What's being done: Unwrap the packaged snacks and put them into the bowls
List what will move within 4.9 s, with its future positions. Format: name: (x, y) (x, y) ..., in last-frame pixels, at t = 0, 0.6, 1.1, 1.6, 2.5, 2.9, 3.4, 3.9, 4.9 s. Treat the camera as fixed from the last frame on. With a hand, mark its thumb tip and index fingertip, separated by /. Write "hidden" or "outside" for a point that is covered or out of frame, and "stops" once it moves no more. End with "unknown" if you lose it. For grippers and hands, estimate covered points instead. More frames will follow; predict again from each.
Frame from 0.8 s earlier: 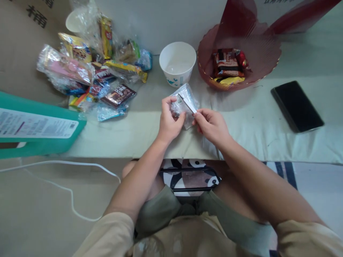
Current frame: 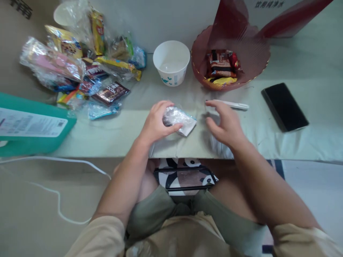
white and blue snack packets: (180, 121) (182, 119) (183, 120) (179, 121) (206, 78) (221, 53) stops
clear plastic wrap: (178, 119) (183, 117) (182, 132) (179, 130) (179, 116) (181, 118) (177, 122) (195, 127) (190, 129)
left hand: (177, 120)/(172, 108) (147, 109)/(145, 102) (164, 143)/(163, 148) (163, 129)/(155, 132) (150, 113)/(151, 113) (155, 112)/(156, 112) (147, 110)/(145, 114) (170, 149)/(174, 131) (164, 108)/(160, 110)
right hand: (207, 119)/(201, 104) (226, 114)/(215, 113) (194, 143)/(190, 143) (185, 132)/(176, 113) unknown

